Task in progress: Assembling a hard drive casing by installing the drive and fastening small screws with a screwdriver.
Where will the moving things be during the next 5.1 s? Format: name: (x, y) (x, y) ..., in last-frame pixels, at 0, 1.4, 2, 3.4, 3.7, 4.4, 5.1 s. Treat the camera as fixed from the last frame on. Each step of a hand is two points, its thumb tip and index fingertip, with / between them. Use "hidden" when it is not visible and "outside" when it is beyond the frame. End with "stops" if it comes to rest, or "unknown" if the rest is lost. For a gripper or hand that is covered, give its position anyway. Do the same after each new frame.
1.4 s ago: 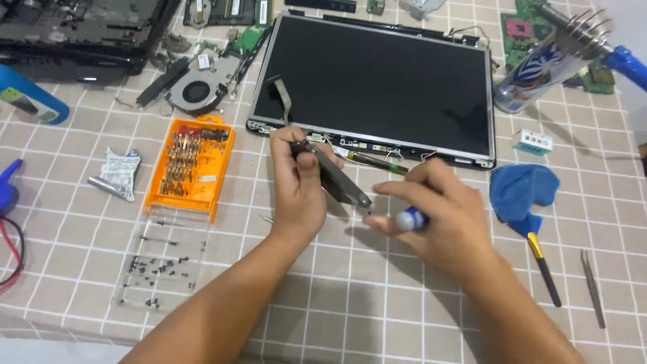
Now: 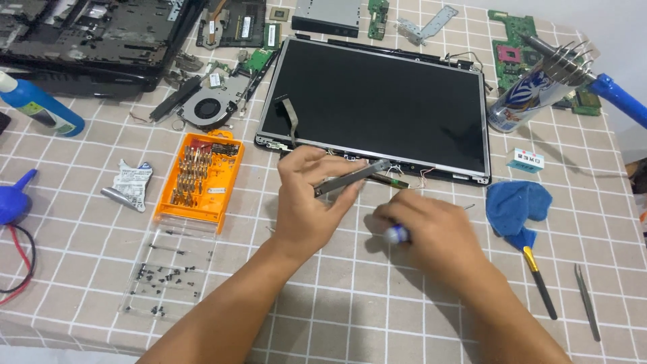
hard drive in perforated metal caddy: (350, 179) (369, 208) (379, 213) (387, 214) stops
blue-handled screwdriver: (400, 234) (432, 223) (490, 204) (513, 151) (503, 149) (477, 151) (477, 158)
left hand: (357, 179)/(324, 153) (382, 211)/(368, 191) (381, 209)/(395, 203) (383, 218)/(399, 207) (383, 218)/(399, 207) (384, 218)/(399, 207) (385, 221)/(396, 212)
right hand: (392, 235)/(378, 215) (400, 202)/(398, 191) (450, 188)/(454, 168) (498, 158)/(553, 103) (485, 154)/(528, 101) (511, 153)/(507, 105) (504, 143)/(521, 121)

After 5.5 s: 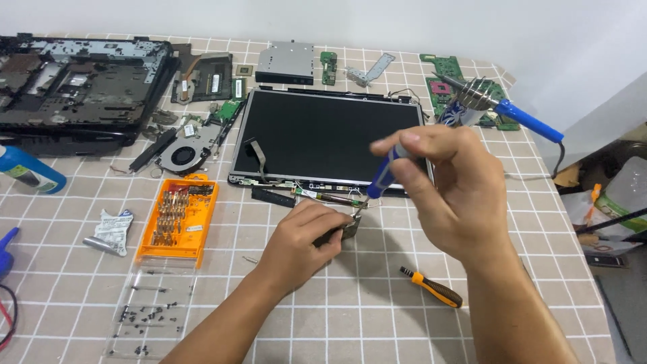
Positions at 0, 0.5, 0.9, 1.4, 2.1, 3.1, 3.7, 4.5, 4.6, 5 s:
hard drive in perforated metal caddy: (342, 231) (344, 231) (345, 233) (343, 233) (345, 232) (340, 234) (340, 229) (331, 220) (330, 220) (335, 218)
blue-handled screwdriver: (383, 176) (379, 176) (381, 178) (389, 180) (389, 180) (382, 174) (443, 172) (385, 227) (383, 226) (379, 222)
left hand: (342, 231)/(350, 221) (343, 232)/(352, 224) (344, 236)/(353, 227) (346, 242)/(354, 228) (343, 237)/(354, 224) (342, 235)/(351, 223) (337, 230)/(351, 211) (334, 227)/(328, 205) (334, 229)/(328, 204) (329, 228)/(334, 208)
right hand: (400, 161)/(410, 149) (393, 156)/(402, 149) (394, 162)/(398, 149) (376, 169)/(417, 159) (381, 165)/(417, 159) (393, 174)/(400, 150) (454, 155)/(499, 136) (357, 213)/(356, 211) (355, 214)/(355, 211) (360, 224)/(358, 217)

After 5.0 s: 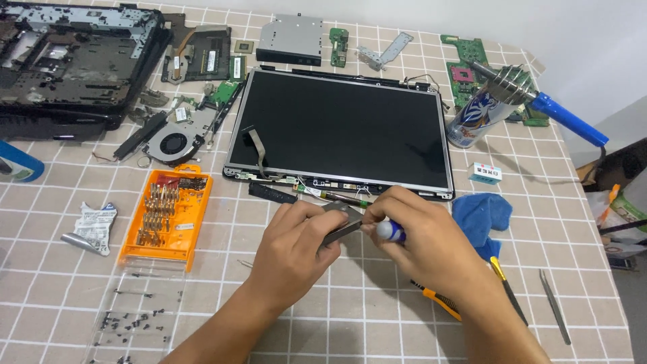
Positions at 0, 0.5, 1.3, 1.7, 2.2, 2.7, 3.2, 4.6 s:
hard drive in perforated metal caddy: (342, 224) (341, 221) (336, 228) (334, 231) (344, 233) (360, 216) (370, 213) (312, 173)
blue-handled screwdriver: (391, 232) (370, 229) (379, 231) (385, 235) (408, 223) (418, 215) (430, 222) (356, 259)
left hand: (334, 234)/(342, 215) (335, 234)/(342, 217) (336, 234)/(338, 213) (338, 241)/(327, 205) (346, 232)/(323, 198) (328, 217)/(330, 193) (328, 214)/(342, 201) (297, 197)/(314, 185)
right hand: (370, 233)/(368, 224) (362, 239)/(365, 217) (368, 225)/(368, 216) (363, 219)/(368, 214) (381, 215)/(375, 193) (381, 212)/(375, 176) (400, 195)/(391, 193) (316, 243)/(310, 229)

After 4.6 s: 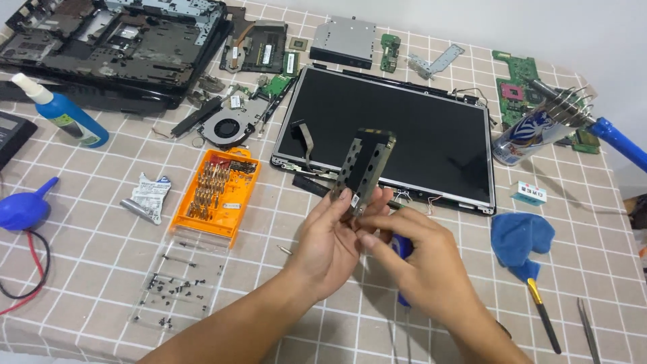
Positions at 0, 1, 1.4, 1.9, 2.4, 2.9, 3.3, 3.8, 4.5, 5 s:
hard drive in perforated metal caddy: (364, 172) (275, 118) (174, 122) (184, 150) (201, 150) (182, 159) (197, 149) (197, 148) (205, 146) (196, 148)
blue-handled screwdriver: (402, 261) (418, 267) (293, 296) (242, 289) (303, 261) (281, 267) (283, 264) (371, 260) (385, 291) (308, 293)
small black screw: hidden hidden hidden hidden hidden (159, 294) (173, 295) (272, 282) (285, 281) hidden
left hand: (348, 193)/(363, 184) (264, 157)/(267, 133) (159, 131)/(157, 118) (164, 162)/(194, 135) (179, 164)/(210, 134) (170, 163)/(193, 160) (172, 160)/(207, 130) (177, 164)/(207, 130) (194, 160)/(210, 123) (191, 168)/(209, 132)
right hand: (364, 239)/(357, 225) (388, 239)/(392, 236) (256, 280)/(259, 277) (208, 269)/(211, 258) (310, 251)/(318, 227) (288, 257)/(301, 243) (290, 254)/(303, 240) (386, 250)/(388, 234) (361, 275)/(363, 266) (278, 286)/(277, 277)

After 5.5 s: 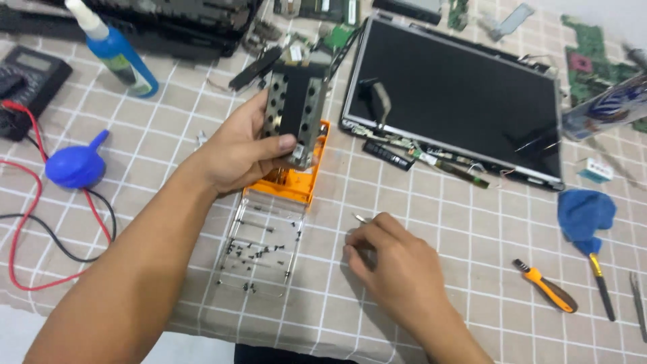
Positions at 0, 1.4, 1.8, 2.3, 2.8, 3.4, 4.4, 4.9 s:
hard drive in perforated metal caddy: (294, 111) (484, 182) (476, 178) (451, 170) (458, 184) (446, 172) (447, 176) (445, 168)
blue-handled screwdriver: hidden (573, 249) (547, 225) (539, 223) (594, 227) outside outside outside
left hand: (294, 141)/(303, 97) (503, 203)/(467, 144) (491, 199)/(457, 148) (471, 193)/(431, 154) (481, 209)/(441, 166) (484, 211)/(426, 153) (486, 217)/(422, 152) (472, 200)/(426, 152)
right hand: (351, 252)/(351, 247) (527, 233)/(526, 236) (509, 215)/(505, 223) (507, 202)/(502, 201) (519, 217)/(514, 216) outside outside outside

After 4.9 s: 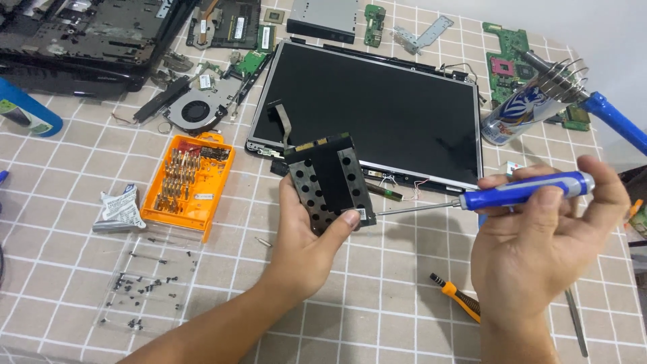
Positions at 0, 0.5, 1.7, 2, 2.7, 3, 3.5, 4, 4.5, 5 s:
hard drive in perforated metal caddy: (330, 184) (332, 186) (349, 198) (349, 201) (347, 197) (355, 202) (331, 187) (96, 104) (92, 122) (122, 127)
blue-handled screwdriver: (511, 194) (514, 197) (403, 242) (408, 249) (392, 255) (395, 260) (413, 238) (363, 248) (308, 265) (345, 246)
small black screw: hidden hidden hidden hidden hidden hidden (386, 230) (357, 243) (332, 256) (309, 267)
left hand: (353, 216)/(315, 169) (354, 217)/(318, 169) (362, 231)/(333, 170) (372, 226)/(335, 169) (361, 215)/(337, 165) (365, 214)/(346, 175) (341, 199)/(314, 158) (88, 109)/(88, 77) (75, 110)/(91, 106) (105, 109)/(120, 108)
right hand: (553, 181)/(584, 163) (511, 177)/(580, 146) (374, 246)/(386, 245) (370, 252)/(388, 260) (383, 258)/(379, 239) (379, 263)/(383, 244) (402, 242)/(397, 230) (360, 263)/(353, 236) (306, 282)/(296, 257) (328, 260)/(330, 253)

